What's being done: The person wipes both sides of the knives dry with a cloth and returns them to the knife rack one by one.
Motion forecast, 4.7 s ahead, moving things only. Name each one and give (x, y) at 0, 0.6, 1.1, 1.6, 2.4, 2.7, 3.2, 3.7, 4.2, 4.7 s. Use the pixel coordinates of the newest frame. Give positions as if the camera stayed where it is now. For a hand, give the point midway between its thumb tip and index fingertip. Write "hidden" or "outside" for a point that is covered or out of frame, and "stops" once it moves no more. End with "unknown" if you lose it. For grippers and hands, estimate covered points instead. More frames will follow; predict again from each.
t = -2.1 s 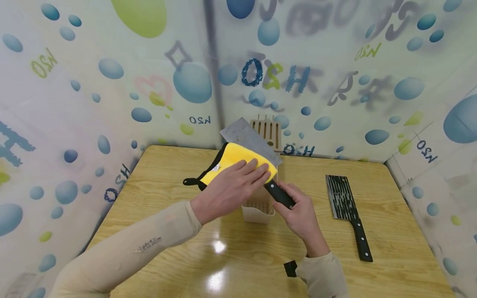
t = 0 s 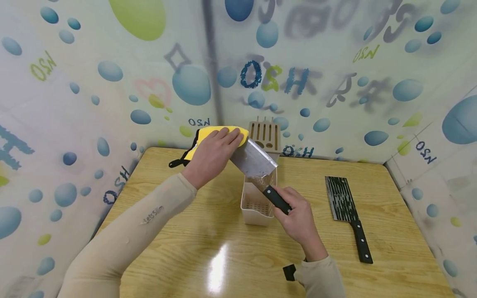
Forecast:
silver cleaver with black handle: (258, 163) (259, 163) (259, 163) (261, 163) (267, 179) (267, 181) (269, 183) (270, 184) (268, 184) (268, 176)
yellow cloth with black trim: (210, 138) (210, 135) (217, 138) (225, 143) (238, 154) (240, 155) (243, 156) (244, 156) (244, 154) (238, 150)
left hand: (232, 141) (232, 138) (236, 142) (243, 150) (260, 164) (262, 166) (265, 172) (263, 173) (260, 173) (256, 168)

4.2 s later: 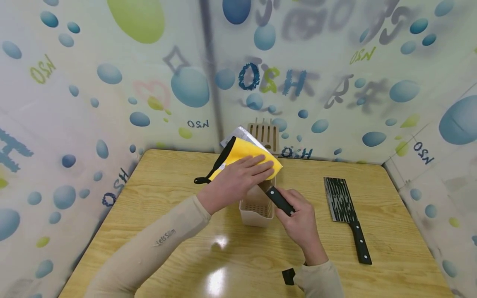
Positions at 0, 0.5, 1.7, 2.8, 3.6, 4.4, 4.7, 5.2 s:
silver cleaver with black handle: (266, 185) (267, 177) (260, 166) (264, 171) (271, 155) (267, 153) (269, 179) (265, 170)
yellow cloth with black trim: (242, 156) (236, 151) (220, 136) (232, 148) (246, 158) (244, 161) (239, 157) (231, 149)
left hand: (258, 174) (254, 169) (234, 148) (248, 164) (261, 180) (259, 183) (256, 174) (247, 161)

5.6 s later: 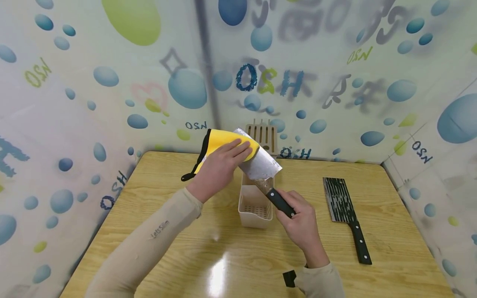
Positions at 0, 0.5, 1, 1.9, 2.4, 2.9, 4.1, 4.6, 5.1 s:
silver cleaver with black handle: (260, 166) (259, 165) (259, 165) (259, 163) (260, 163) (261, 162) (268, 162) (269, 155) (267, 155)
yellow cloth with black trim: (223, 145) (216, 140) (212, 138) (213, 140) (213, 144) (215, 147) (228, 161) (233, 166) (241, 171)
left hand: (237, 155) (232, 147) (226, 143) (223, 146) (225, 149) (229, 152) (245, 169) (250, 175) (261, 183)

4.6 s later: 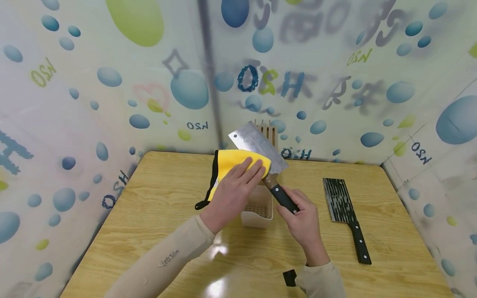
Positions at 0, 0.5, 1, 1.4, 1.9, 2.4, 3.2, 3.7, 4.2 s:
silver cleaver with black handle: (270, 155) (268, 154) (268, 153) (269, 152) (270, 151) (265, 144) (258, 133) (274, 172) (267, 165)
yellow cloth with black trim: (234, 166) (242, 170) (248, 174) (252, 172) (254, 169) (254, 162) (254, 153) (252, 146) (246, 140)
left hand: (252, 175) (262, 182) (267, 190) (268, 190) (269, 186) (268, 180) (266, 171) (263, 163) (255, 155)

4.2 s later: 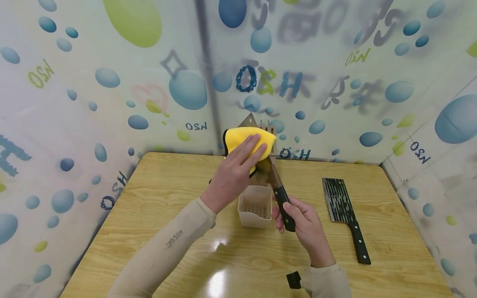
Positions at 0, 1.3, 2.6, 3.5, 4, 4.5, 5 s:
silver cleaver with black handle: (265, 166) (263, 161) (269, 139) (275, 144) (275, 147) stops
yellow cloth with black trim: (244, 141) (234, 135) (249, 154) (251, 159) (242, 158) (218, 154) (206, 159)
left hand: (254, 155) (239, 139) (259, 167) (263, 176) (247, 171) (223, 161) (210, 165)
right hand: (274, 201) (276, 203) (279, 193) (282, 188) stops

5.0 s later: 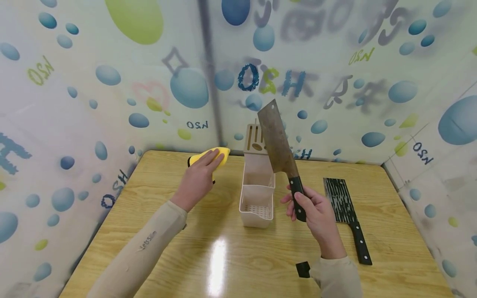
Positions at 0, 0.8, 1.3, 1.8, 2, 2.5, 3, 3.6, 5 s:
silver cleaver with black handle: (279, 150) (277, 152) (279, 153) (280, 153) (283, 152) (285, 149) (288, 146) (290, 142) (297, 133)
yellow cloth with black trim: (208, 158) (199, 172) (196, 178) (196, 182) (197, 185) (195, 189) stops
left hand: (211, 164) (206, 174) (206, 179) (209, 183) (211, 182) (226, 172) (241, 176) (246, 178) (247, 179)
right hand: (287, 190) (287, 191) (289, 192) (293, 192) (296, 189) (302, 184) (307, 178) (312, 173) (319, 149)

